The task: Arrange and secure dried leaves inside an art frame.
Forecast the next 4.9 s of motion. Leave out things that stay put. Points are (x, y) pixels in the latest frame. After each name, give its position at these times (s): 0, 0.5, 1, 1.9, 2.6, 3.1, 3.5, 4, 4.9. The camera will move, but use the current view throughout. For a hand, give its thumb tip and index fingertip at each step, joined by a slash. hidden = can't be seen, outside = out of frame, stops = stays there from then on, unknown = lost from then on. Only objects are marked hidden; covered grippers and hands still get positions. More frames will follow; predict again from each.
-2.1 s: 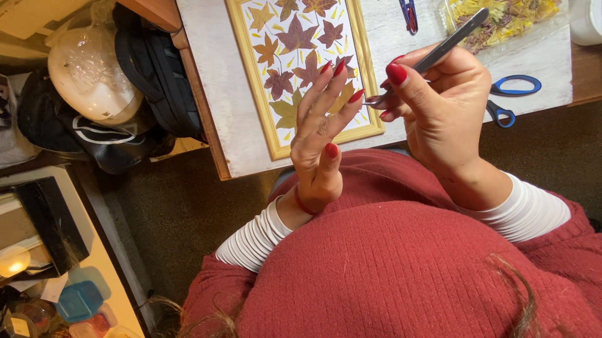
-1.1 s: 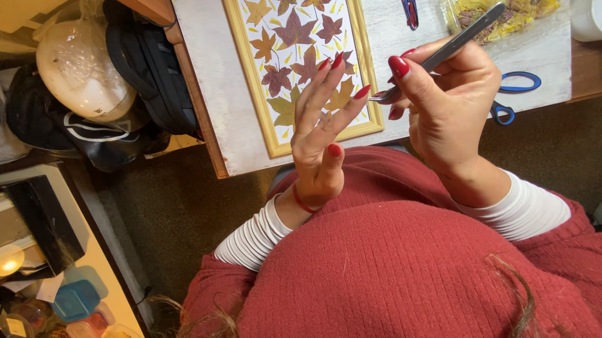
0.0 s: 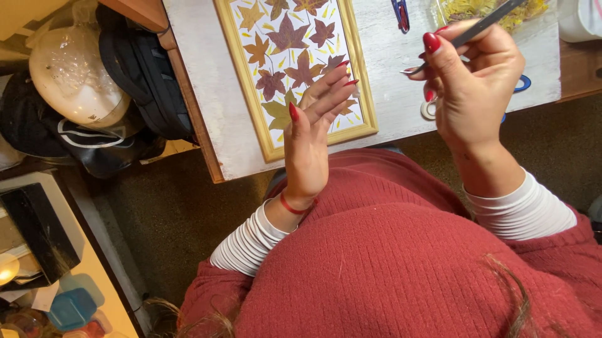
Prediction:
metal tweezers: (463, 38) (456, 82) (466, 55) (471, 45) (424, 60) (414, 75) (424, 44) (416, 53) (417, 56)
small piece of tape: (350, 75) (386, 77) (384, 75) (374, 81) (364, 92) (358, 89) (360, 80) (358, 79) (361, 93)
left hand: (292, 110)/(352, 98) (314, 85)/(378, 69) (319, 90)/(379, 75) (287, 92)/(365, 86) (278, 101)/(360, 93) (279, 96)/(356, 86) (275, 97)/(353, 89) (278, 96)/(350, 84) (286, 92)/(352, 90)
right hand: (435, 38)/(441, 44) (415, 92)/(399, 88) (428, 70)/(427, 68) (450, 54)/(434, 64) (388, 74)/(403, 46) (389, 81)/(398, 76) (403, 59)/(410, 45) (393, 65)/(399, 51) (384, 71)/(397, 65)

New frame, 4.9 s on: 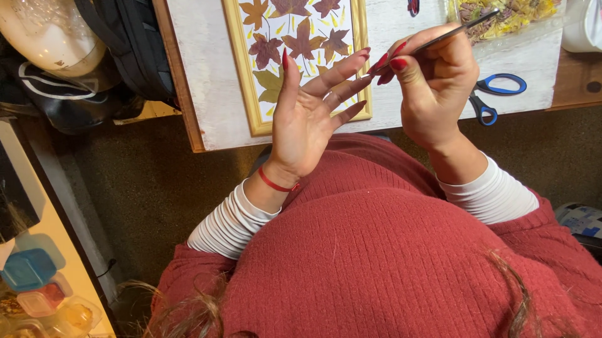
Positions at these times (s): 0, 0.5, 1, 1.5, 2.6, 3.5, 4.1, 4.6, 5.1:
metal tweezers: (435, 41) (436, 29) (394, 28) (368, 35) (348, 38) (332, 38) (326, 41) stops
small piece of tape: (367, 74) (371, 64) (355, 65) (333, 67) (317, 71) hidden hidden hidden hidden
left hand: (284, 60)/(358, 69) (255, 66)/(258, 52) (288, 86)/(286, 71) (297, 71)/(291, 58) (298, 76)/(298, 63) (303, 79)/(299, 66) (303, 78)/(300, 67) (309, 83)/(305, 69) (316, 88)/(307, 73)
right hand: (396, 54)/(410, 49) (414, 39)/(423, 45) (379, 42)/(384, 46) (354, 45)/(363, 46) (333, 53)/(337, 50) (321, 52)/(321, 50) (315, 54)/(319, 50) (313, 50)/(316, 46) (315, 51)/(315, 46)

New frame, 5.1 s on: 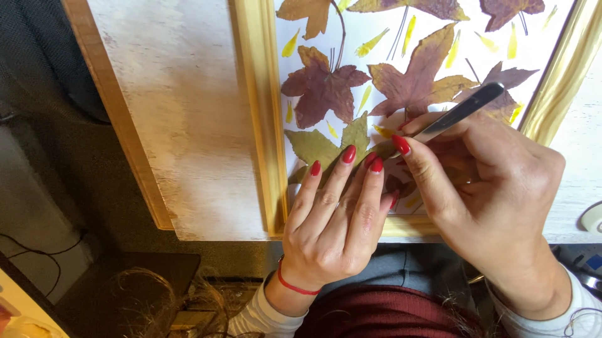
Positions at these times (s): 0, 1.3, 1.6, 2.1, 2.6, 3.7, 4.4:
metal tweezers: (447, 120) (456, 143) (513, 172) (527, 199) (537, 198) (558, 202) (563, 189)
left hand: (386, 194)/(375, 163) (390, 198)/(370, 163) (390, 202)/(371, 163) (411, 225)/(369, 155) (405, 226)/(381, 169) (400, 256)/(405, 193) (378, 235)/(341, 160)
right hand: (410, 137)/(414, 125) (419, 152)/(433, 145) (454, 190)/(465, 171) (504, 204)/(519, 199) (519, 200)/(536, 200) (513, 201)/(529, 195) (519, 187)/(533, 186)

